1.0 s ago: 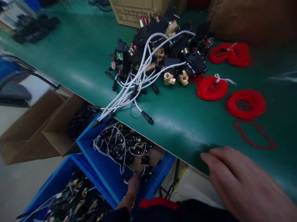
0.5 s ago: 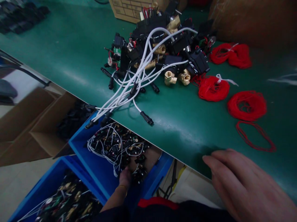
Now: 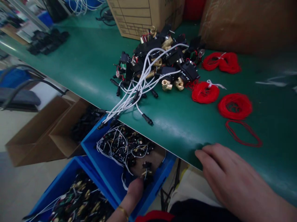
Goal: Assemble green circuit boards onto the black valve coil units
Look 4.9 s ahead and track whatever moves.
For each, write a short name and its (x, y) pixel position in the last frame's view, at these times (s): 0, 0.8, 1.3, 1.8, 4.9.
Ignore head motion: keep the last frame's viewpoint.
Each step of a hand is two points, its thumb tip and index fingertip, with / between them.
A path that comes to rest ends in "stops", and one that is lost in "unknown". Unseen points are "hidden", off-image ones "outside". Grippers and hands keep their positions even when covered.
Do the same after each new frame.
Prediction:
bunch of black valve units with white cables: (145, 175) (152, 108) (161, 26) (153, 53) (154, 35)

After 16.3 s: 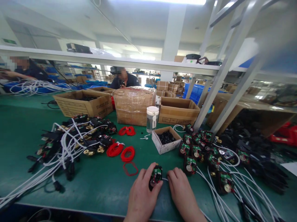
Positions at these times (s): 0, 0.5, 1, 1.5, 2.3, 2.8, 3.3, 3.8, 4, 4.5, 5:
thin red rubber sealing ring: (130, 168) (130, 168) (131, 169) (131, 169) (134, 168) (133, 168) (139, 172) (156, 181) (156, 179) (156, 175) (155, 175)
left hand: (156, 181)/(155, 163) (127, 176)/(129, 178) (121, 166)/(123, 167) (123, 162)/(124, 165) (133, 157)/(132, 160) (133, 158)/(131, 161) (137, 170)/(135, 172) (150, 177)/(150, 179) (150, 174)/(150, 177) (150, 169)/(150, 172) (150, 168)/(151, 172)
right hand: (171, 177)/(167, 180) (171, 177)/(168, 174) (169, 178)/(167, 175) (169, 178)/(166, 175) (171, 176)/(167, 175) (138, 161)/(135, 158) (144, 172)/(144, 173) (164, 181)/(164, 184) (163, 177)/(163, 180) (162, 171)/(162, 175) (162, 169)/(162, 174)

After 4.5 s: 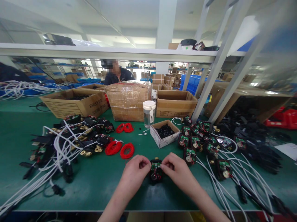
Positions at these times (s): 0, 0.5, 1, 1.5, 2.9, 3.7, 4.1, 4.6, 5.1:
left hand: (149, 165)/(150, 167) (149, 164)/(151, 167) (149, 164)/(150, 166) (150, 163)/(149, 166) (150, 163)/(151, 162) (149, 164)/(151, 163) (148, 167)/(150, 165) (149, 171)/(150, 167) (150, 177)/(150, 170)
right hand: (162, 165)/(163, 169) (161, 163)/(162, 168) (162, 163)/(163, 167) (161, 163)/(159, 162) stops

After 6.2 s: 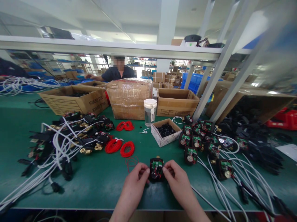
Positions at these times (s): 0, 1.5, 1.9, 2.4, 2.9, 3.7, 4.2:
left hand: (151, 170)/(150, 173) (151, 172)/(152, 165) (153, 160)/(156, 157) stops
right hand: (163, 168)/(163, 173) (164, 168)/(163, 169) (159, 162)/(157, 160) (161, 159)/(159, 161) (163, 160)/(160, 161) (166, 173)/(160, 159) (164, 178)/(160, 158)

